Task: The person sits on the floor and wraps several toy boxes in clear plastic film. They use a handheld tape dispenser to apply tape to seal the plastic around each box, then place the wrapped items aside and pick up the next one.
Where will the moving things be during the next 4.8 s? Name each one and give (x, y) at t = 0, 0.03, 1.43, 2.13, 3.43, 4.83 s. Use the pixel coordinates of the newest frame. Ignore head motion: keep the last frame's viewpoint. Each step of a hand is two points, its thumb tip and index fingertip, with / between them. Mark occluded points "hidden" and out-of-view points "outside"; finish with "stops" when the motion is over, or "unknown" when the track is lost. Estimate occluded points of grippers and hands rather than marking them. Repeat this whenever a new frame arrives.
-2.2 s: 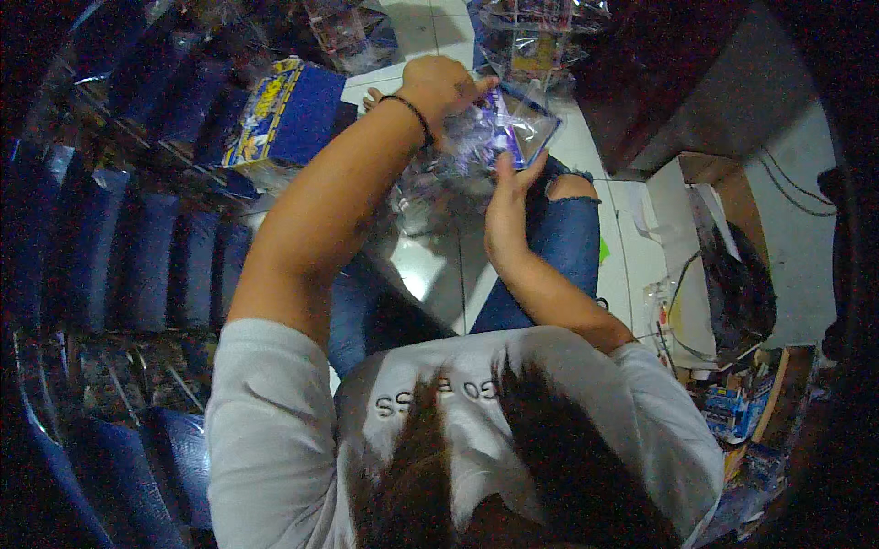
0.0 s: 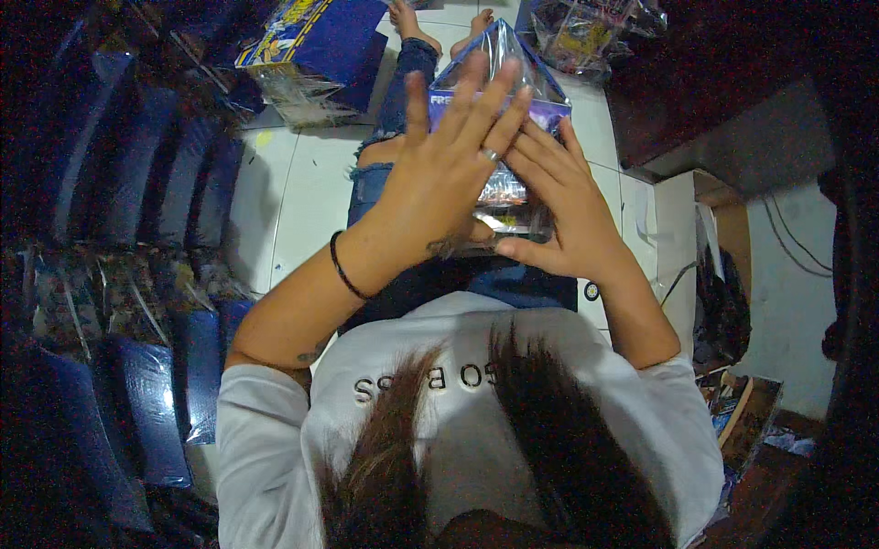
Free Fire toy box in clear plastic film: (500, 144) (501, 145) (505, 140) (510, 157) (506, 191) (506, 191)
green and orange tape dispenser: hidden hidden (480, 37) (520, 90) (560, 169) (550, 193)
left hand: (485, 219)/(508, 93) (488, 225)/(523, 100) (506, 216)/(522, 158) (498, 224)/(517, 175) (516, 170)/(507, 118) (501, 167)/(479, 72)
right hand: (501, 243)/(505, 155) (510, 251)/(514, 166) (478, 0)/outside (577, 109)/(552, 33) (628, 193)/(570, 149) (602, 201)/(550, 175)

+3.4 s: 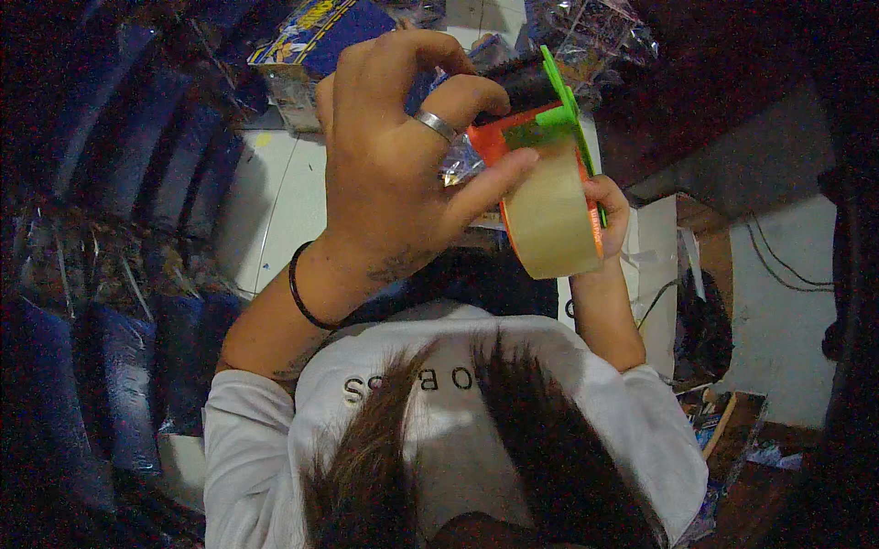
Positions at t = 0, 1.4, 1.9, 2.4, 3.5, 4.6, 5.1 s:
Free Fire toy box in clear plastic film: (474, 178) (474, 178) (474, 178) (474, 178) (474, 178) (474, 178) (497, 159)
green and orange tape dispenser: (543, 172) (536, 197) (563, 205) (575, 223) (566, 234) (568, 243) (642, 183)
left hand: (503, 151)/(496, 101) (489, 145)/(475, 65) (585, 151)/(581, 74) (454, 102)/(439, 62) (575, 123)/(542, 112) outside (489, 214)/(512, 151)
right hand: (605, 187)/(551, 145) (581, 198)/(533, 174) (600, 207)/(560, 176) (619, 223)/(576, 211) (607, 232)/(574, 212) (621, 248)/(581, 226) (676, 208)/(655, 154)

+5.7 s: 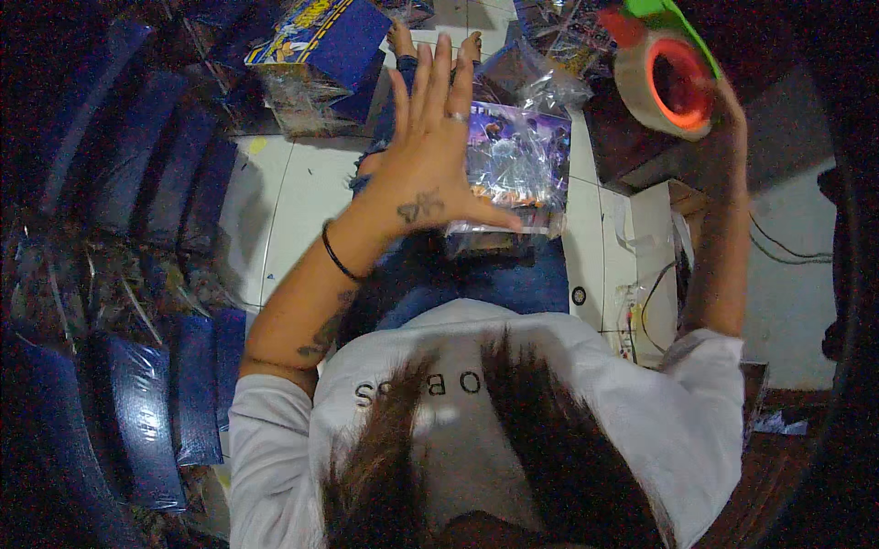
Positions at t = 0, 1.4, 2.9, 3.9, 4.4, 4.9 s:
Free Fire toy box in clear plastic film: (508, 154) (516, 161) (534, 160) stops
green and orange tape dispenser: (662, 69) (555, 243) (690, 320) (630, 247) (645, 249) (629, 233)
left hand: (518, 224)/(471, 56) (463, 226)/(501, 125) (674, 167)/(667, 176) (640, 291)/(654, 215) (626, 289)/(677, 240) (608, 292)/(665, 234)
right hand: (700, 74)/(684, 48) (575, 244)/(571, 250) (717, 355)/(719, 311) (639, 248)/(615, 228) (643, 249)/(634, 228) (610, 241)/(607, 218)

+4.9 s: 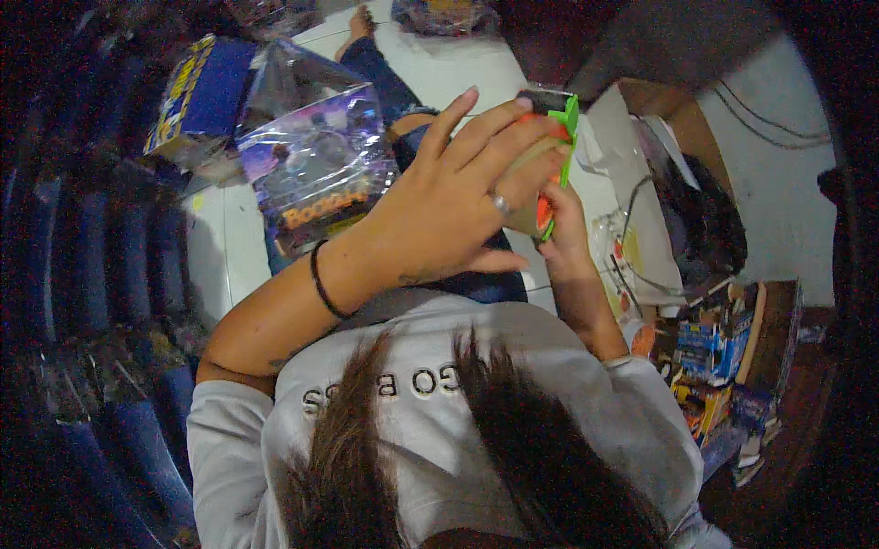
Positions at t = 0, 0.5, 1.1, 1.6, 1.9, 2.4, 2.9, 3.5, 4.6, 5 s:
Free Fire toy box in clear plastic film: (313, 154) (339, 148) (334, 143) (329, 137) (327, 133) (311, 139) (333, 141) (331, 126) (329, 124) (350, 140)
green and orange tape dispenser: (545, 165) (503, 160) (371, 143) (371, 143) (371, 143) (371, 143) (371, 143) outside (442, 20) (183, 167)
left hand: (507, 256)/(554, 158) (340, 245)/(277, 119) (354, 227)/(317, 138) (353, 192)/(346, 115) (354, 197)/(263, 111) (358, 208)/(299, 120) (357, 194)/(348, 130) (360, 172)/(343, 112) (353, 174)/(336, 120) (376, 175)/(354, 121)
right hand: (537, 178)/(531, 151) (503, 130)/(534, 110) (326, 210)/(293, 103) (368, 239)/(354, 196) (357, 169)/(368, 49) (323, 238)/(301, 137) (511, 109)/(539, 88) (500, 7)/outside (589, 22)/outside (192, 160)/(192, 126)

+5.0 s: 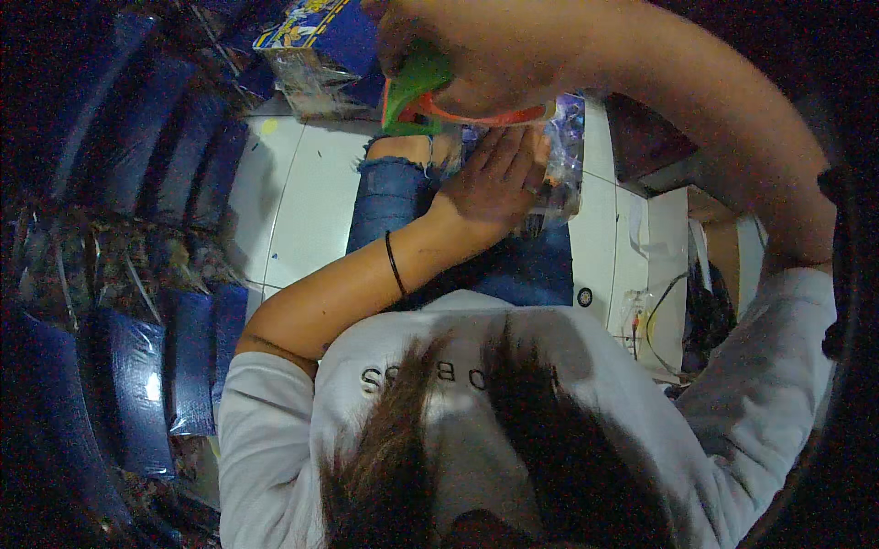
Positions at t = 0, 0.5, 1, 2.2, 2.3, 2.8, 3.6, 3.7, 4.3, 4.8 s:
Free Fire toy box in clear plastic film: (525, 154) (520, 150) (514, 156) (543, 138) (538, 136) (493, 159) (422, 158) (425, 140) stops
green and orange tape dispenser: (453, 93) (427, 85) (459, 78) (606, 213) stops
left hand: (527, 193)/(541, 142) (522, 192)/(545, 139) (519, 188)/(531, 138) (613, 202)/(625, 136) (587, 156)/(581, 82) (463, 138)/(410, 102) (489, 270)/(506, 229) (452, 226)/(435, 201) (404, 139)/(392, 131) (418, 93)/(413, 96)
right hand: (453, 92)/(449, 56) (460, 84)/(445, 61) (559, 102)/(480, 55) (586, 129)/(597, 104) (581, 115)/(582, 89) (528, 111)/(507, 116) (449, 70)/(425, 31) (478, 101)/(434, 44) (460, 107)/(457, 94) (447, 96)/(445, 87)

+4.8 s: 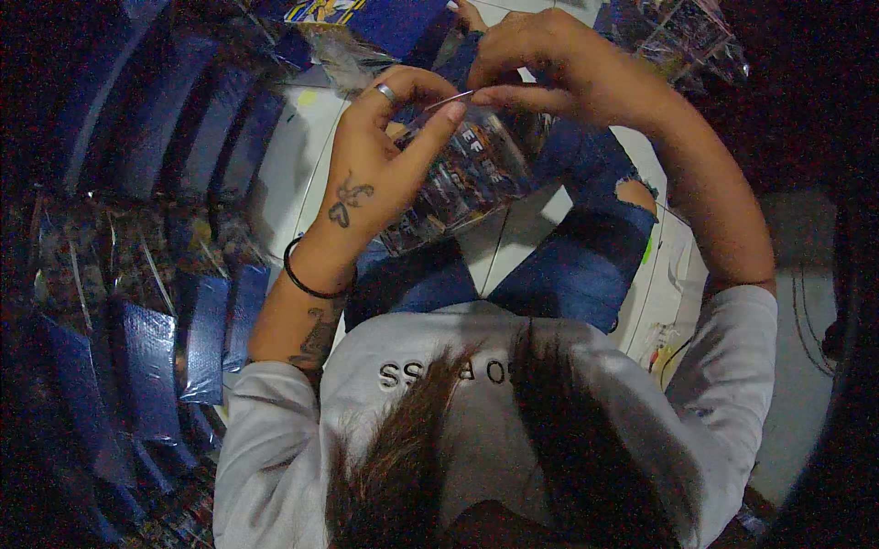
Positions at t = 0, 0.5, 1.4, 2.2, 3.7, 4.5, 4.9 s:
left hand: (455, 101)/(450, 101) (455, 103)/(447, 100) (452, 137)/(435, 126) (461, 130)/(451, 119) (451, 153)/(444, 142) (456, 135)/(455, 141) (458, 153)/(452, 140)
right hand: (490, 109)/(489, 94) (495, 111)/(494, 97) (504, 113)/(491, 96) (504, 126)/(493, 112) (526, 119)/(521, 94) (505, 150)/(484, 129) (532, 125)/(521, 103)

